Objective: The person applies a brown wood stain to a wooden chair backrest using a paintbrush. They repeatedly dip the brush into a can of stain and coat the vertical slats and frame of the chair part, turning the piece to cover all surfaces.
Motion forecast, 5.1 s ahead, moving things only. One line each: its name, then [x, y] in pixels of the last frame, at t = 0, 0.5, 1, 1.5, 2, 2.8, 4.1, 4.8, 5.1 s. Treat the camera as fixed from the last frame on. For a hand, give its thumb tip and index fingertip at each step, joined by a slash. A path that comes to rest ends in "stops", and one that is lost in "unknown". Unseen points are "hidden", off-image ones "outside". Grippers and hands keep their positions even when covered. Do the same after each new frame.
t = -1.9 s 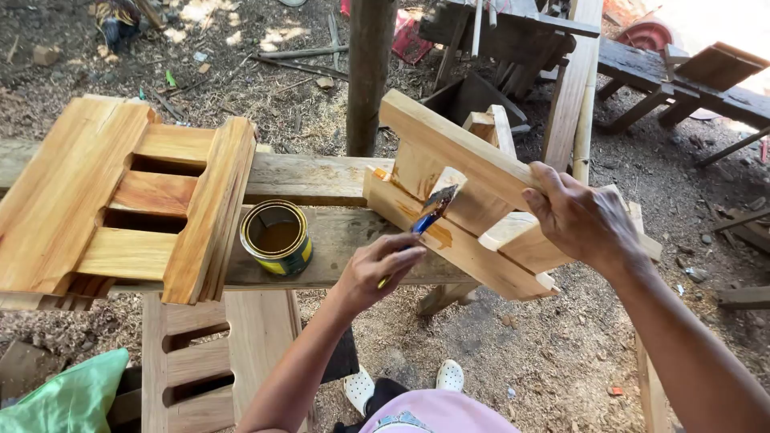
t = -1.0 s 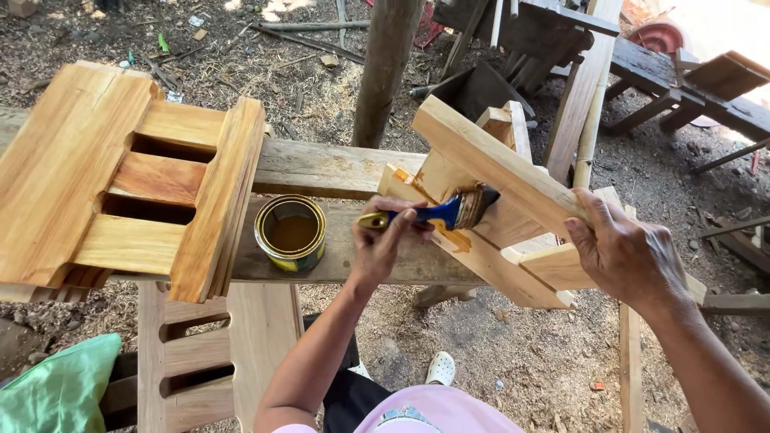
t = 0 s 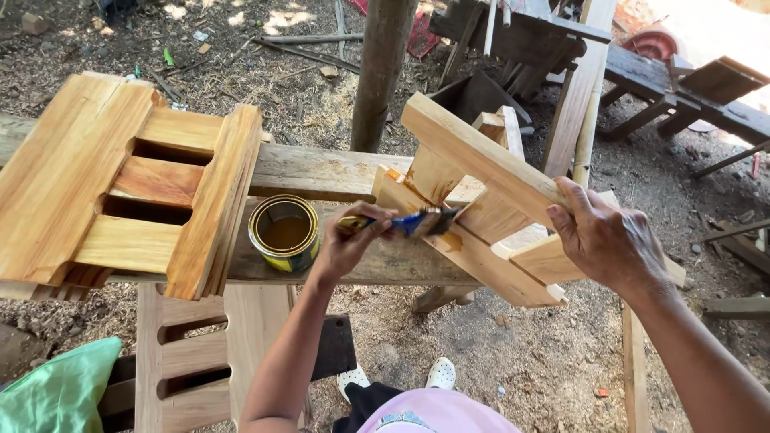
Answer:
paintbrush with blue and yellow handle: [407, 223] [393, 243] [278, 222] [295, 229] [275, 220] [276, 228] [482, 303] [519, 335] [512, 327]
pale slatted wooden chair backrest: [503, 207] [515, 214] [525, 227] [537, 231] [532, 237] [529, 231] stops
left hand: [387, 223]/[388, 219] [371, 243]/[374, 237] [264, 181]/[257, 192] [294, 196]/[286, 202] [272, 178]/[261, 191] [278, 184]/[265, 193] [456, 324]/[452, 316] [506, 368]/[504, 360] [505, 354]/[506, 345]
right hand: [551, 209]/[563, 181] [561, 208]/[574, 181] [569, 208]/[580, 183] [578, 211]/[585, 181] [578, 210]/[582, 190] [585, 201]/[576, 186] [585, 192]/[565, 170] stops

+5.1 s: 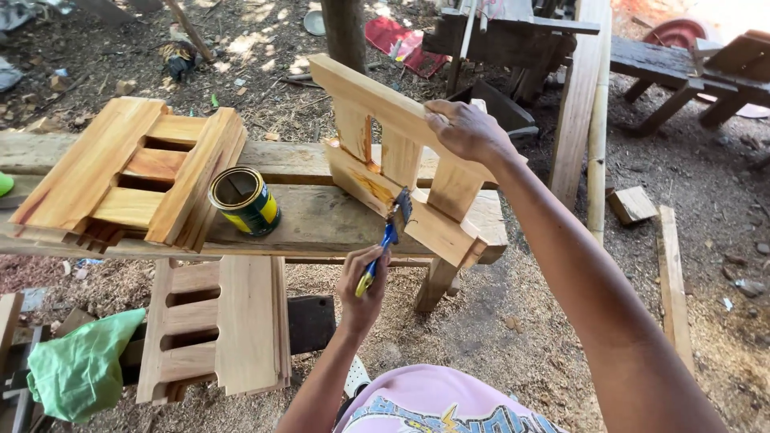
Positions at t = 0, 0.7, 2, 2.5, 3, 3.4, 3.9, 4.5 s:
paintbrush with blue and yellow handle: [387, 236] [349, 204] [420, 196] [425, 199] [427, 224] [431, 205] [440, 217] [424, 197]
left hand: [384, 260]/[381, 250] [330, 210]/[332, 208] [422, 222]/[419, 211] [432, 229]/[432, 216] [439, 255]/[438, 244] [444, 235]/[444, 221] [455, 244]/[455, 235] [425, 215]/[423, 208]

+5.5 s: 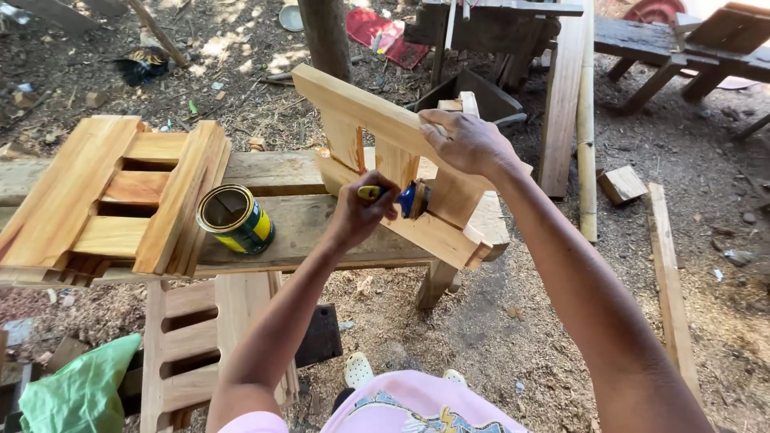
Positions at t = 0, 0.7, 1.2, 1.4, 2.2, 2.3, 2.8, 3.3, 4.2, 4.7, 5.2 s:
paintbrush with blue and yellow handle: [403, 197] [390, 221] [345, 210] [357, 230] [332, 208] [323, 188] [329, 174] [341, 214] [395, 198] [381, 208] [382, 234]
left hand: [395, 189]/[394, 188] [381, 226]/[378, 221] [326, 213]/[330, 215] [333, 228]/[336, 230] [322, 213]/[322, 210] [314, 190]/[312, 185] [329, 156]/[328, 157] [335, 213]/[336, 208] [408, 200]/[399, 196] [384, 194]/[381, 194] [381, 245]/[377, 236]
right hand: [424, 129]/[423, 114] [424, 134]/[426, 118] [423, 134]/[427, 118] [424, 133]/[428, 117] [422, 135]/[426, 120] [418, 134]/[423, 120] [416, 134]/[419, 123] [422, 138]/[424, 122] [417, 139]/[421, 124] [420, 139]/[424, 130] [423, 139]/[425, 123]

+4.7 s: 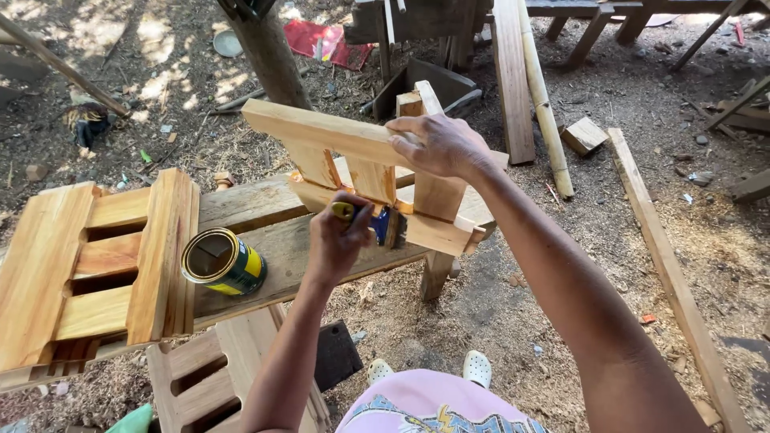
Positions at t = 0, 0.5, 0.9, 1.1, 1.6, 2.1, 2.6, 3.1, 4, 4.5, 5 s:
paintbrush with blue and yellow handle: [374, 223] [383, 249] [379, 266] [391, 262] [455, 277] [452, 250] [434, 278] [428, 245] [380, 254] [379, 252] [357, 237]
pale slatted wooden chair backrest: [374, 176] [375, 179] [373, 176] [381, 176] [393, 182] [402, 182] [393, 186] [397, 181] [376, 174] [382, 175] [375, 178]
left hand: [373, 208]/[370, 208] [384, 260]/[379, 253] [360, 279]/[356, 281] [373, 283]/[374, 275] [434, 286]/[443, 285] [434, 258]/[443, 259] [422, 292]/[419, 276] [403, 256]/[414, 244] [356, 272]/[366, 267] [363, 256]/[376, 255] [350, 258]/[352, 253]
right hand: [396, 144]/[396, 134] [398, 144]/[396, 127] [392, 132]/[392, 120] [394, 132]/[393, 115] [390, 140]/[388, 134] [393, 136]/[394, 129] [390, 136]/[384, 126] [393, 134]/[389, 125] [400, 133]/[397, 115] [432, 152]/[430, 131] [432, 163]/[427, 141]

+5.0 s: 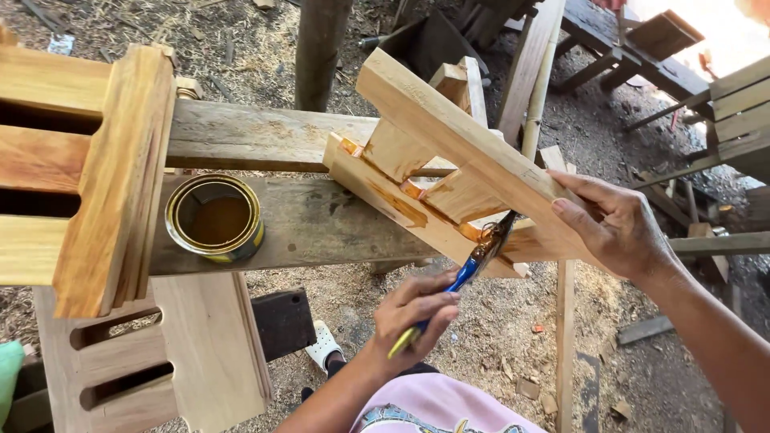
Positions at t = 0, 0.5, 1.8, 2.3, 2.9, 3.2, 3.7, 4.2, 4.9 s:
paintbrush with blue and yellow handle: [464, 274] [444, 251] [435, 258] [430, 261] [438, 257] [458, 265] [465, 280] [459, 294] [558, 254]
pale slatted wooden chair backrest: [467, 188] [480, 185] [448, 199] [444, 200] [448, 190] [456, 184] [476, 193] [522, 188] [532, 193]
left hand: [450, 298]/[450, 290] [429, 279]/[435, 269] [420, 298]/[432, 286] [419, 308]/[424, 293] [414, 272]/[424, 269] [421, 284]/[430, 279] [452, 300]/[454, 295] [440, 309]/[445, 299] [555, 266]/[551, 258]
right hand: [558, 207]/[554, 176] [564, 208]/[558, 177] [539, 253]/[536, 212] [535, 254]/[531, 220] [535, 233]/[529, 198] [538, 231]/[532, 194] [545, 219]/[537, 185] [567, 182]/[549, 148] [570, 166]/[542, 132]

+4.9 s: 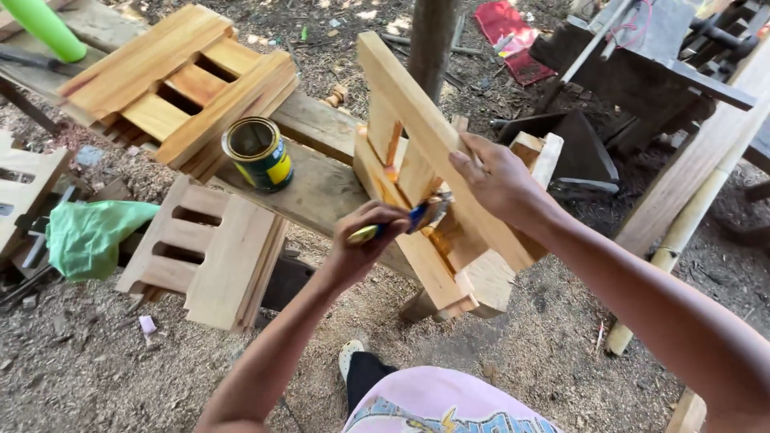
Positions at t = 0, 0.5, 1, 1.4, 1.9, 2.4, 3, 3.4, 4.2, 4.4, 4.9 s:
paintbrush with blue and yellow handle: [411, 219] [403, 212] [363, 226] [320, 229] [330, 189] [343, 229] [241, 144] [324, 96] [315, 81] [316, 98] [273, 87]
pale slatted wooden chair backrest: [427, 176] [419, 174] [419, 170] [417, 170] [412, 170] [415, 176] [404, 183] stops
left hand: [403, 227]/[406, 221] [406, 219]/[405, 218] [370, 230]/[369, 232] [303, 236]/[309, 235] [320, 189]/[324, 185] [327, 226]/[331, 225] [225, 131]/[228, 132] [317, 74]/[317, 71] [309, 56]/[313, 59] [321, 66]/[322, 69] [271, 59]/[272, 62]
right hand: [449, 154]/[460, 135] [452, 168]/[468, 145] [455, 163]/[470, 141] [453, 159]/[478, 131] [445, 162]/[471, 135] [449, 163]/[473, 138] [427, 179]/[453, 142] [427, 174]/[450, 138] stops

